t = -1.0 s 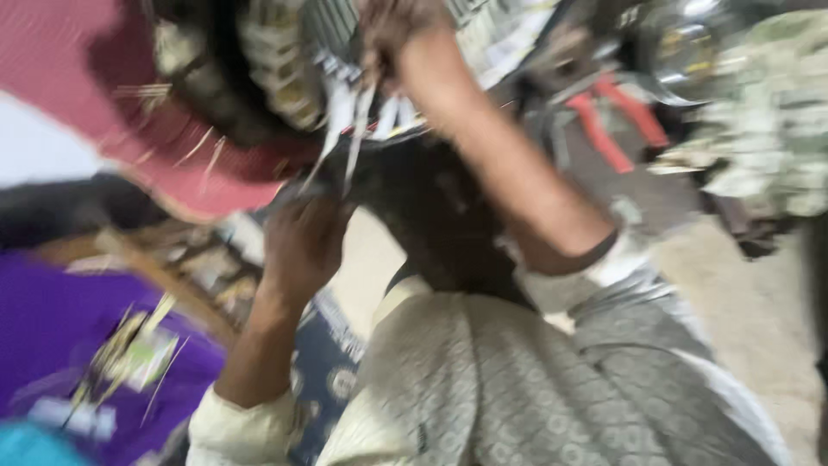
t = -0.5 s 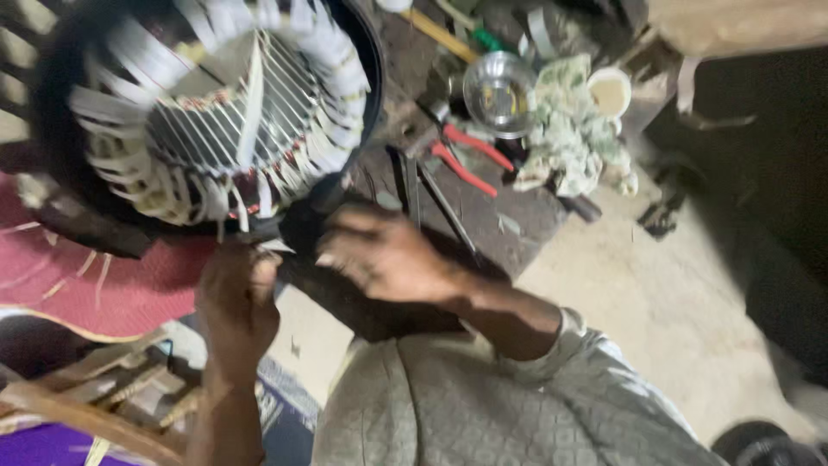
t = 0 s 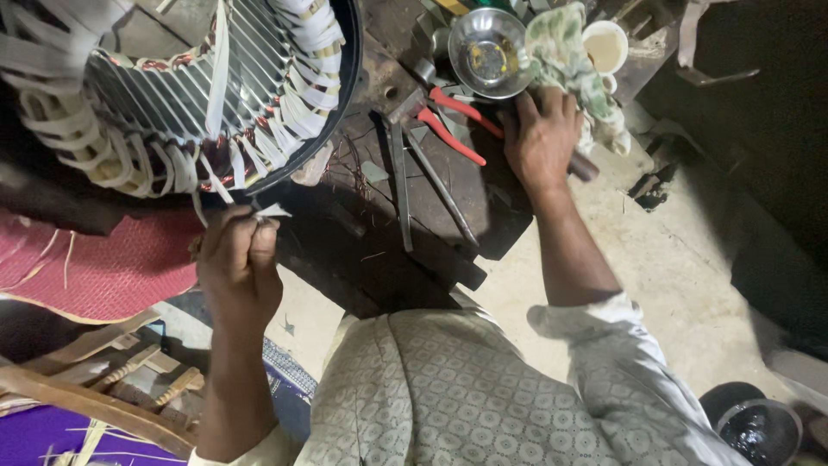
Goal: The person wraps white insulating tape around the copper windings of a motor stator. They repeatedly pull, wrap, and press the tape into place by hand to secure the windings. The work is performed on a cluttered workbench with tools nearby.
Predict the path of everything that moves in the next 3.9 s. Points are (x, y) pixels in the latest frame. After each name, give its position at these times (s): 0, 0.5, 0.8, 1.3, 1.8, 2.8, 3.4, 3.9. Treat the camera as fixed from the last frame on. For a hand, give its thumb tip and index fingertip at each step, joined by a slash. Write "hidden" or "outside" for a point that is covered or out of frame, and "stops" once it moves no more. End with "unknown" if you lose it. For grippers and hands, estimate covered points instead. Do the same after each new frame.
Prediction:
ball-peen hammer with dark handle: (537, 136) (493, 87) (491, 98) (349, 173) (325, 129) (329, 115) (295, 163) (336, 244)
left hand: (267, 223)/(265, 223) (265, 214)/(264, 212) (273, 211)/(268, 209) (276, 219)/(263, 220) (290, 214)/(282, 227) (288, 225)/(277, 228) (292, 231)/(283, 233) (214, 148)/(217, 134)
right hand: (505, 114)/(518, 91) (482, 97)/(499, 61) (508, 151)/(512, 119) (379, 197)/(384, 150) (335, 134)/(322, 68) (348, 149)/(336, 85) (320, 168)/(295, 104) (341, 249)/(322, 208)

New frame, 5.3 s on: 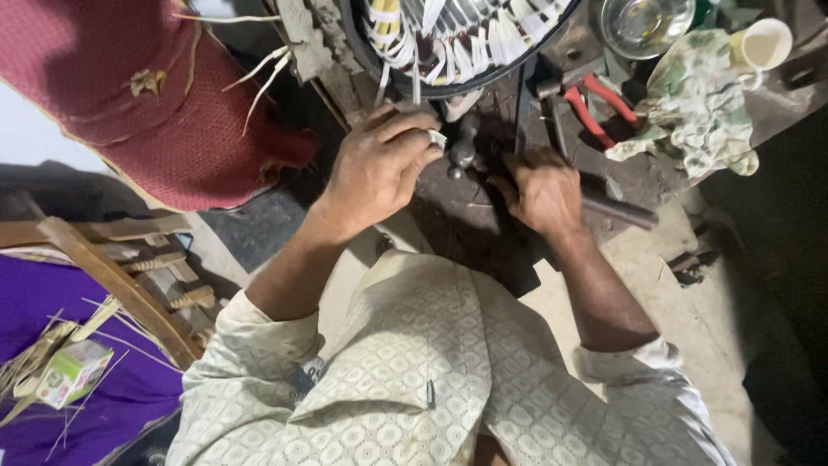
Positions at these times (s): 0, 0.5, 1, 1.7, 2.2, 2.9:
white insulating tape strip: (417, 91) (407, 109) (407, 99) (407, 100) (409, 85) (398, 94)
left hand: (435, 156)/(423, 150) (408, 168)/(400, 154) (398, 148)/(386, 122) (406, 157)/(398, 143) (450, 144)/(435, 133) (413, 206)/(412, 164)
right hand: (492, 178)/(501, 152) (451, 82)/(440, 77) (454, 111)/(465, 74) (444, 87)/(439, 93) outside/(414, 11) (435, 3)/(423, 33)

